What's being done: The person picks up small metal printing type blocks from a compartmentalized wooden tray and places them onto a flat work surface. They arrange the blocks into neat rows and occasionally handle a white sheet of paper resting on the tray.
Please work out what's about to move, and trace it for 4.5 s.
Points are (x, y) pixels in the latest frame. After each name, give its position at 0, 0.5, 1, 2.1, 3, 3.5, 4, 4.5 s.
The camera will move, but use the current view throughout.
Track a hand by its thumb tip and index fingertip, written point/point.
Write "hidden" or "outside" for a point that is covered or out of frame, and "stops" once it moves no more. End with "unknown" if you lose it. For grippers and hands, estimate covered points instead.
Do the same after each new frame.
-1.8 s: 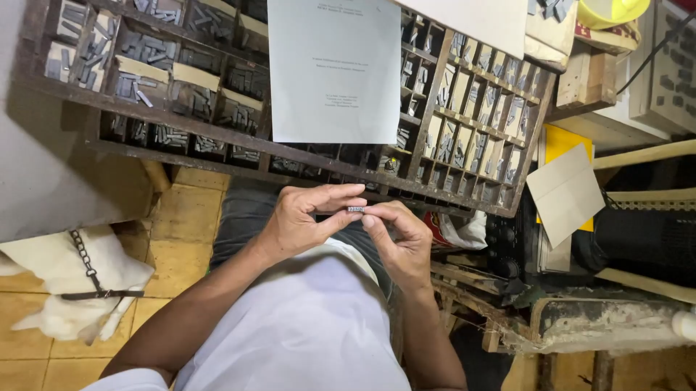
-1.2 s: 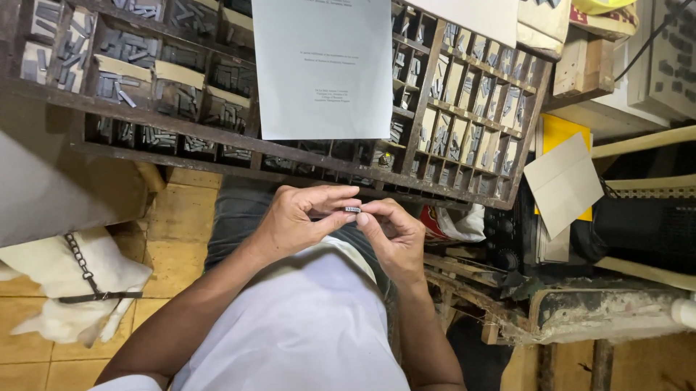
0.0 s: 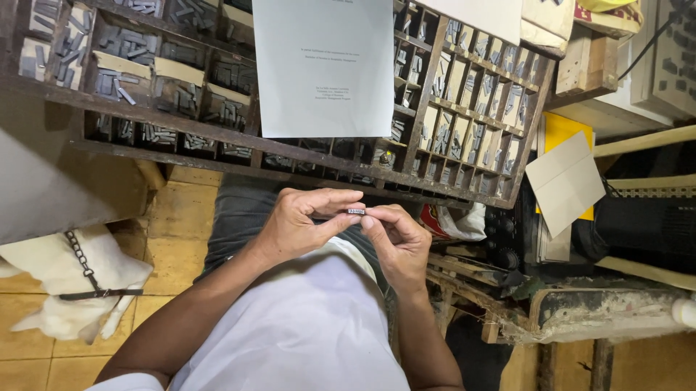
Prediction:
small bunch of metal type blocks: (356, 212) (356, 211) (357, 212) (356, 213) hidden hidden hidden (483, 39)
left hand: (355, 216)/(361, 194) (358, 217)/(363, 194) (359, 218)/(365, 195) (357, 218)/(364, 197) (350, 204)/(363, 184) (373, 213)/(375, 166) (365, 161)/(388, 139) (308, 110)/(311, 77)
right hand: (364, 218)/(365, 209) (363, 220)/(363, 213) (365, 223)/(364, 215) (363, 223)/(363, 216) (360, 204)/(365, 197) (364, 188)/(364, 188) (373, 160)/(376, 163) (500, 24)/(500, 27)

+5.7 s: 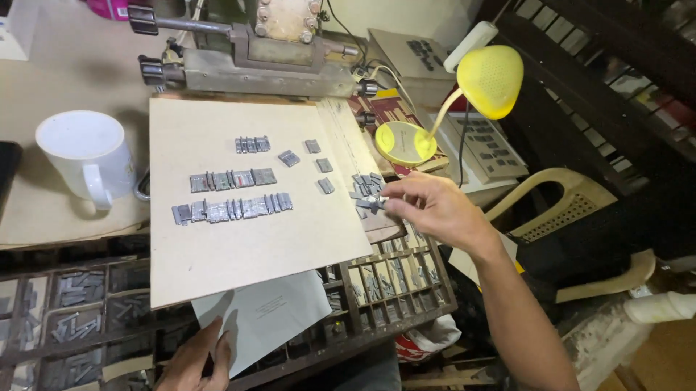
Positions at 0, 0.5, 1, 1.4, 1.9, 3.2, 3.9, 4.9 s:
small bunch of metal type blocks: (288, 159) (288, 159) (288, 159) (288, 159) (288, 159) (270, 144) stops
thin gray metal spacer: (380, 203) (375, 198) (274, 123) (263, 143) stops
left hand: (228, 342)/(219, 315) (227, 342)/(222, 321) (226, 342)/(223, 327) (226, 342)/(224, 327) (228, 344)/(225, 327) (231, 339)/(228, 326) (231, 341)/(230, 324) (230, 332)/(235, 323)
right hand: (385, 208)/(377, 206) (379, 208)/(372, 204) (263, 129)/(261, 130) (259, 136)/(252, 148) (276, 133)/(275, 150) (261, 147)/(257, 144) (317, 133)/(307, 117) (283, 150)/(256, 110)

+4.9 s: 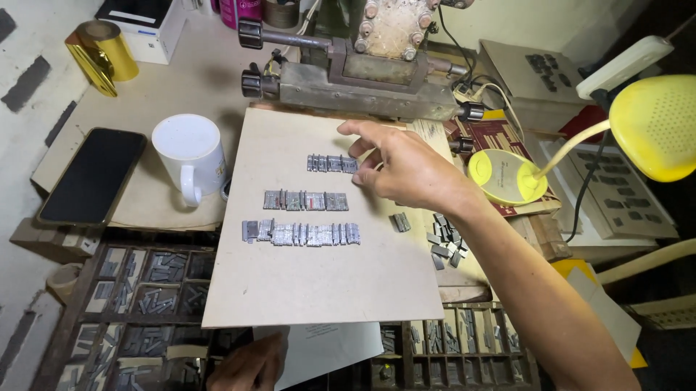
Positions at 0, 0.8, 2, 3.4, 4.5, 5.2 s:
left hand: (274, 346)/(281, 337) (285, 364)/(280, 335) (272, 345)/(282, 334) (273, 345)/(282, 334) (271, 363)/(279, 338) (269, 355)/(274, 339)
right hand: (359, 175)/(339, 127) (425, 183)/(420, 137) (456, 326)/(453, 320) (457, 324)/(454, 319) (349, 178)/(338, 121) (349, 171)/(335, 142)

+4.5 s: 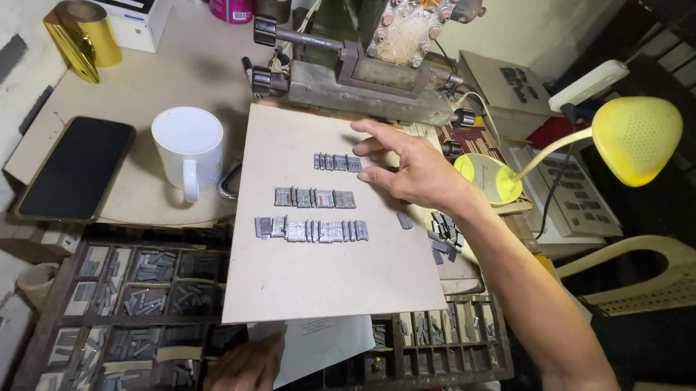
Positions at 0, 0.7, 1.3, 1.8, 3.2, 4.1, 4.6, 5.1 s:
small bunch of metal type blocks: (355, 164) (360, 164) (376, 277) (389, 368) (388, 382) (391, 385) stops
left hand: (277, 361)/(284, 336) (274, 354)/(278, 337) outside (392, 377)/(398, 364) (391, 385)/(396, 372) (392, 390)/(398, 376) stops
right hand: (362, 179)/(352, 124) (363, 173)/(351, 144) outside/(400, 380) (404, 378)/(402, 368) (398, 388)/(396, 381) outside/(398, 379) stops

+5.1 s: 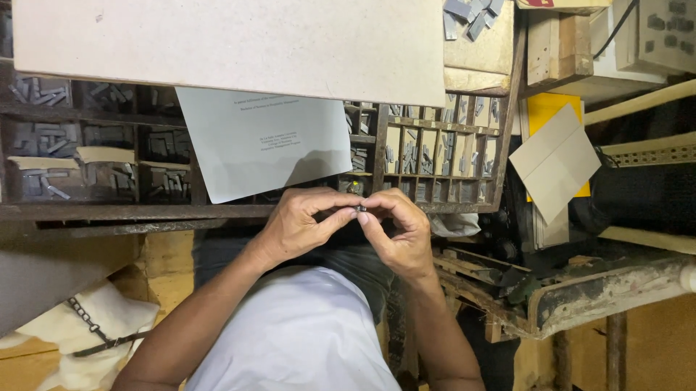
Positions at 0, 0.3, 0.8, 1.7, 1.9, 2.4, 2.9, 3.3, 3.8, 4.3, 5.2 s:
small bunch of metal type blocks: (360, 209) (359, 208) (358, 206) (357, 205) (357, 206) (356, 206) (356, 205) (357, 206) (357, 207) (362, 204) (351, 184)
left hand: (355, 210)/(367, 199) (355, 209)/(366, 199) (353, 209)/(365, 196) (351, 209)/(360, 195) (353, 209)/(360, 195) (353, 209)/(360, 195) (353, 210)/(360, 196) (354, 210)/(361, 197) (353, 208)/(364, 199) (359, 209)/(366, 199) (346, 187)/(348, 181)
right hand: (361, 213)/(363, 202) (358, 213)/(360, 202) (359, 212)/(362, 201) (355, 211)/(359, 197) (355, 211)/(358, 199) (355, 211)/(357, 200) (356, 212)/(359, 202) (358, 210)/(360, 202) (357, 210)/(361, 204) (401, 184)/(398, 184) (474, 46)/(476, 33)

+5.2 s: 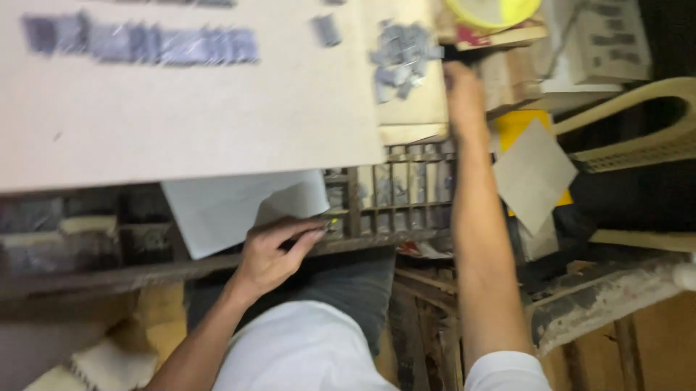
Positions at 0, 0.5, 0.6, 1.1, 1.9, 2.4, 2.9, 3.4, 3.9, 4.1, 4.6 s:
small bunch of metal type blocks: (325, 228) (323, 238) (324, 237) (328, 242) (332, 245) stops
single small metal type piece: hidden (355, 220) (350, 229) (355, 234) (340, 244) (340, 246) (341, 248) (343, 246) (343, 245) (343, 245) hidden
left hand: (321, 232)/(323, 226) (317, 238)/(324, 227) (318, 236)/(326, 227) (322, 241)/(328, 234) (326, 245)/(335, 236) (326, 247)/(335, 238) stops
right hand: (432, 84)/(434, 71) (359, 217)/(361, 209) (359, 228)/(361, 219) (362, 237)/(364, 228) (346, 245)/(344, 242) (348, 246)/(345, 245) (349, 249)/(345, 249) (351, 248)/(346, 248) (353, 246)/(347, 247) (352, 248)/(344, 250) (346, 248)/(342, 250)

